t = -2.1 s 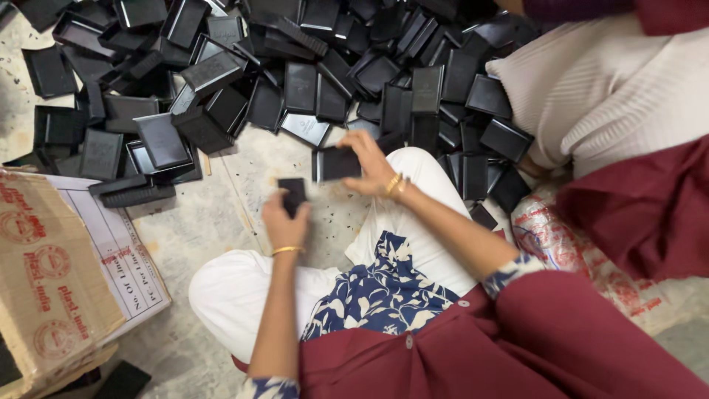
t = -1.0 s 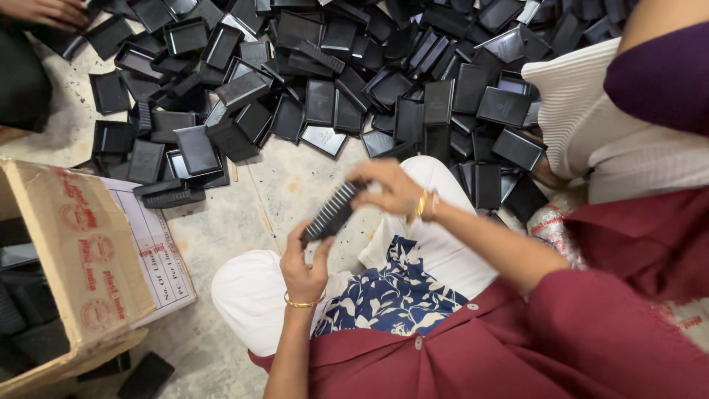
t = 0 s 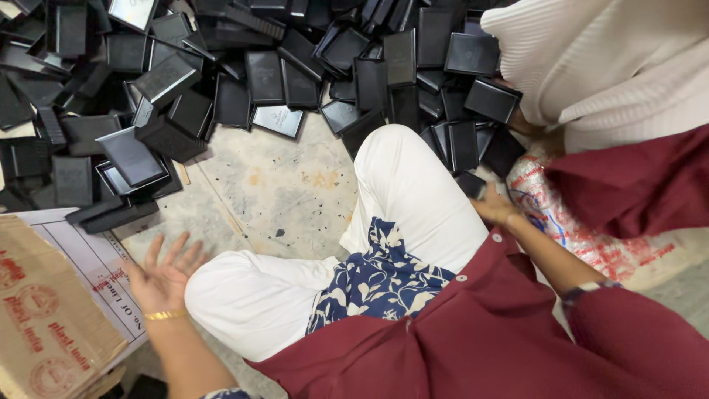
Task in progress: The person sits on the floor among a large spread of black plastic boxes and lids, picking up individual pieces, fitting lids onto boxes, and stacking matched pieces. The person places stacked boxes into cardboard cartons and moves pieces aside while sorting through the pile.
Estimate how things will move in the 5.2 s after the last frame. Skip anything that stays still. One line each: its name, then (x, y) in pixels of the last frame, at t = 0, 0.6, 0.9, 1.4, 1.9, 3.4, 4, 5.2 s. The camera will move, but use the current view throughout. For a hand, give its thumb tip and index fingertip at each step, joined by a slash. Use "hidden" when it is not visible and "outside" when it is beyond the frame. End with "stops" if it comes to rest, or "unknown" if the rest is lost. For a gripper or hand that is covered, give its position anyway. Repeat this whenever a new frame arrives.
left hand: (128, 256)/(172, 235) (307, 263)/(296, 255) (326, 218)/(320, 209) (306, 219)/(299, 205) (257, 309)/(217, 296) (307, 224)/(307, 204) (332, 160)/(328, 129) (283, 213)/(244, 190)
right hand: (456, 198)/(488, 178) (399, 122)/(402, 113) (434, 161)/(452, 128) (423, 139)/(457, 123) (442, 160)/(451, 135) (409, 172)/(398, 157) (394, 134)/(395, 117) (340, 76)/(350, 19)

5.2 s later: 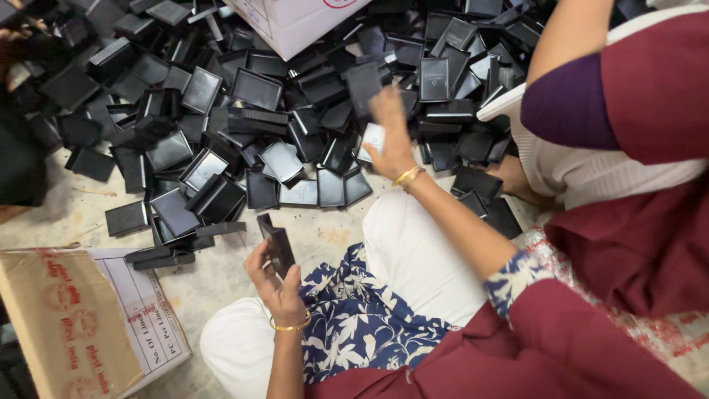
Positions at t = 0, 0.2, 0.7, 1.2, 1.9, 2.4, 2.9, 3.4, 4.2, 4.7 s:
black plastic lid: (277, 246) (275, 258) (333, 237) (339, 241) (338, 242) (325, 233) hidden hidden hidden hidden
black ribbed plastic box: (339, 154) (337, 154) (343, 228) (346, 233) (345, 234) (317, 224) hidden hidden hidden hidden
black ribbed plastic box: (222, 229) (222, 229) (222, 229) (222, 229) (222, 229) (222, 229) (234, 233) (284, 247) (306, 230) (322, 245)
black plastic lid: hidden hidden hidden hidden hidden hidden hidden (320, 148) (323, 229) (336, 235)
left hand: (299, 264)/(267, 241) (293, 279)/(261, 258) (341, 256)/(320, 229) (354, 262)/(328, 232) (363, 275)/(330, 231) (313, 258)/(298, 245) (254, 226)/(215, 219) (298, 261)/(266, 230) (318, 248)/(298, 223) (357, 282)/(313, 244)
right hand: (361, 148)/(370, 104) (349, 176)/(334, 163) (359, 212)/(341, 196) (366, 225)/(341, 208) (364, 238)/(345, 206) (346, 222)/(336, 195) (313, 107)/(316, 76) (326, 181)/(308, 140) (333, 243)/(318, 207) (340, 217)/(326, 203)

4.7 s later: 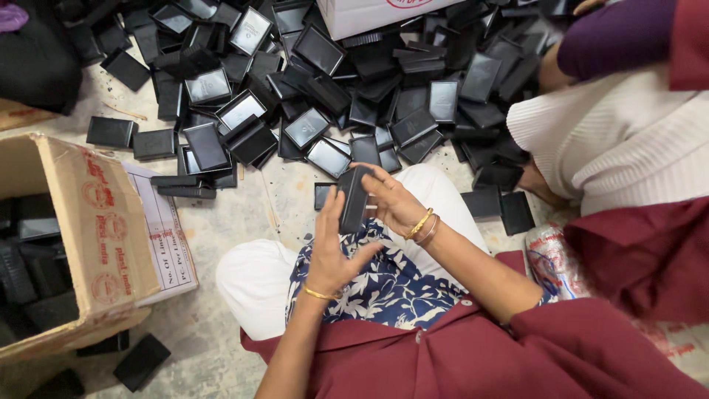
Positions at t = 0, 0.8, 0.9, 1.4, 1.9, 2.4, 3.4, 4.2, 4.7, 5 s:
black ribbed plastic box: hidden (367, 159) (367, 159) (374, 161) (366, 172) (366, 185) (371, 194) (370, 211) (359, 190) (357, 127)
black plastic lid: hidden hidden hidden hidden hidden hidden (322, 114) (354, 204) (364, 197) (363, 138)
left hand: (372, 245)/(338, 200) (309, 226)/(295, 208) (309, 214)/(294, 199) (343, 225)/(328, 208) (335, 223)/(319, 212) (321, 218)/(309, 209) (329, 131)/(331, 121) (367, 214)/(340, 188) (360, 214)/(348, 192) (332, 145)/(330, 119)
right hand: (365, 182)/(352, 167) (350, 35)/(366, 18) (344, 108)/(348, 76) (359, 189)/(364, 165) (371, 196)/(373, 168) (364, 198)/(376, 161) (369, 186)/(371, 169) (375, 176)/(348, 172) (387, 163)/(367, 174) (397, 105)/(378, 114)

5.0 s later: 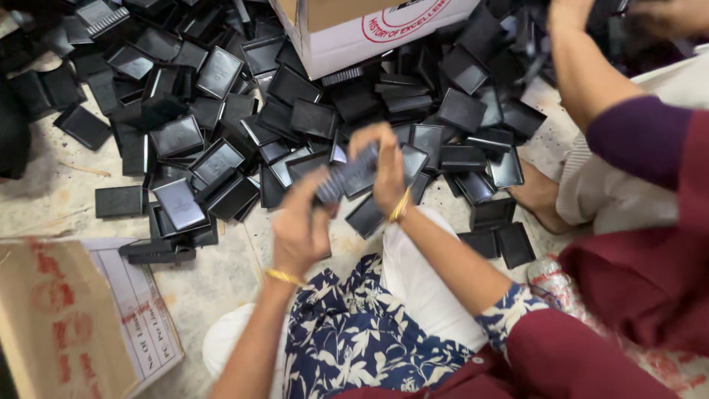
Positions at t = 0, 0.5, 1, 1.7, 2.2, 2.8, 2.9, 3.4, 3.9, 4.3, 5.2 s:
black plastic lid: (177, 136) (175, 145) (293, 200) (337, 245) (352, 256) hidden hidden hidden hidden hidden hidden
black ribbed plastic box: hidden (392, 159) (377, 232) (346, 243) (347, 248) hidden hidden hidden hidden hidden hidden
black plastic lid: hidden hidden hidden hidden hidden hidden hidden (219, 182) (335, 249) (340, 250) (356, 232)
black ribbed plastic box: hidden hidden hidden hidden hidden hidden hidden (340, 192) (345, 237) (351, 241) (375, 233)
left hand: (319, 198)/(316, 172) (220, 165)/(190, 142) (275, 222)/(274, 207) (358, 268)/(330, 241) (350, 271)/(336, 249) (223, 69)/(194, 31) (230, 116)/(209, 77) (232, 180)/(230, 169) (352, 260)/(328, 239) (361, 266)/(334, 239) (376, 269)/(351, 237)
right hand: (385, 142)/(365, 149) (395, 173)/(394, 163) (391, 196)/(368, 208) (366, 220)/(344, 200) (387, 193)/(357, 215) (318, 144)/(316, 120) (322, 187)/(312, 160) (352, 218)/(351, 190) (346, 239)/(342, 197) (365, 226)/(336, 200) (398, 182)/(360, 179)

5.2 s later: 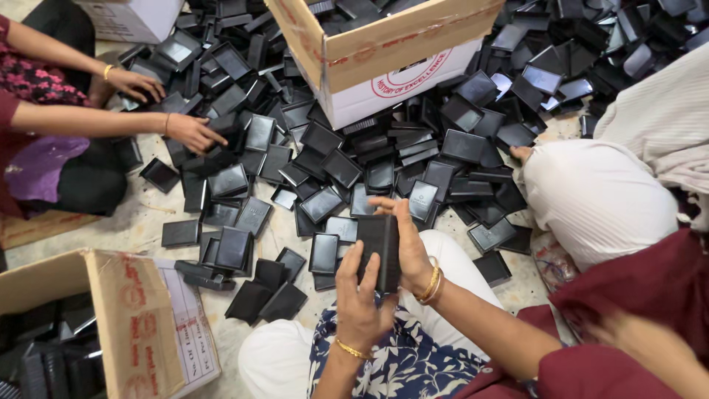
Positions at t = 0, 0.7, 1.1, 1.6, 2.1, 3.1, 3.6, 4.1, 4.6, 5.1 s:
black plastic box half: hidden (389, 262) (393, 275) (390, 279) (387, 279) (384, 260) (386, 279) (370, 268) (365, 196) hidden
black plastic lid: hidden hidden hidden hidden hidden (370, 262) (376, 282) (363, 283) (327, 264) hidden
left hand: (391, 285)/(366, 254) (305, 101)/(288, 76) (273, 151)/(248, 130) (276, 162)/(262, 151) (291, 15)/outside (376, 253)/(362, 233) (395, 290)/(368, 261) (359, 288)/(351, 268) (341, 276)/(317, 253) (324, 218)/(309, 208)
right hand: (408, 208)/(376, 208) (392, 251)/(394, 219) (398, 296)/(382, 257) (398, 298)/(382, 259) (390, 284)/(376, 266) (404, 227)/(370, 233) (402, 239)/(366, 248) (384, 255)/(372, 250) (379, 200)/(364, 185) (344, 210)/(354, 187)

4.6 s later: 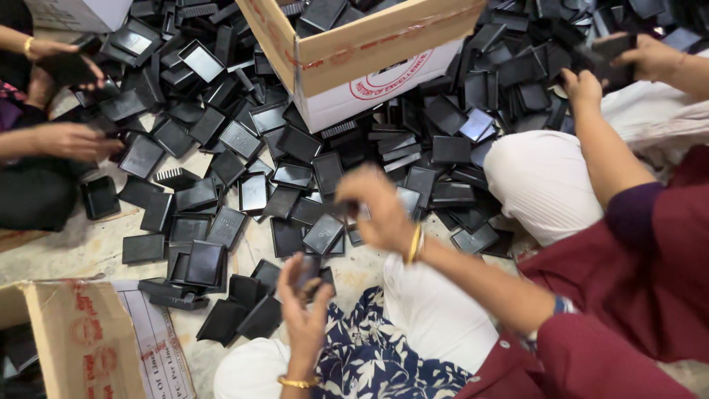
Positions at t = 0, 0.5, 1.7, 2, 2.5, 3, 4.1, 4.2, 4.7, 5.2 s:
black plastic lid: hidden (287, 211) (352, 329) (356, 319) hidden hidden hidden hidden hidden hidden
black ribbed plastic box: hidden (344, 185) (382, 309) (376, 310) hidden hidden hidden hidden hidden hidden
black plastic lid: (226, 228) (226, 228) (226, 228) (226, 228) (226, 228) (232, 229) (316, 271) (318, 272) (327, 251) hidden
black ribbed plastic box: hidden hidden hidden hidden hidden (335, 250) (327, 267) (328, 268) (324, 240) hidden
left hand: (322, 287)/(295, 264) (303, 222)/(287, 211) (367, 370)/(354, 324) (370, 365)/(355, 311) (254, 259)/(225, 245) (239, 241)/(228, 222) (333, 298)/(311, 256) (336, 298)/(314, 257) (312, 272)/(303, 247) (281, 234)/(261, 223)
right hand: (360, 210)/(344, 195) (324, 213)/(334, 189) (394, 360)/(362, 265) (384, 332)/(365, 272) (379, 103)/(400, 55) (348, 276)/(320, 258) (335, 278)/(315, 230) (335, 276)/(316, 230) (348, 234)/(339, 214) (316, 243)/(312, 217)

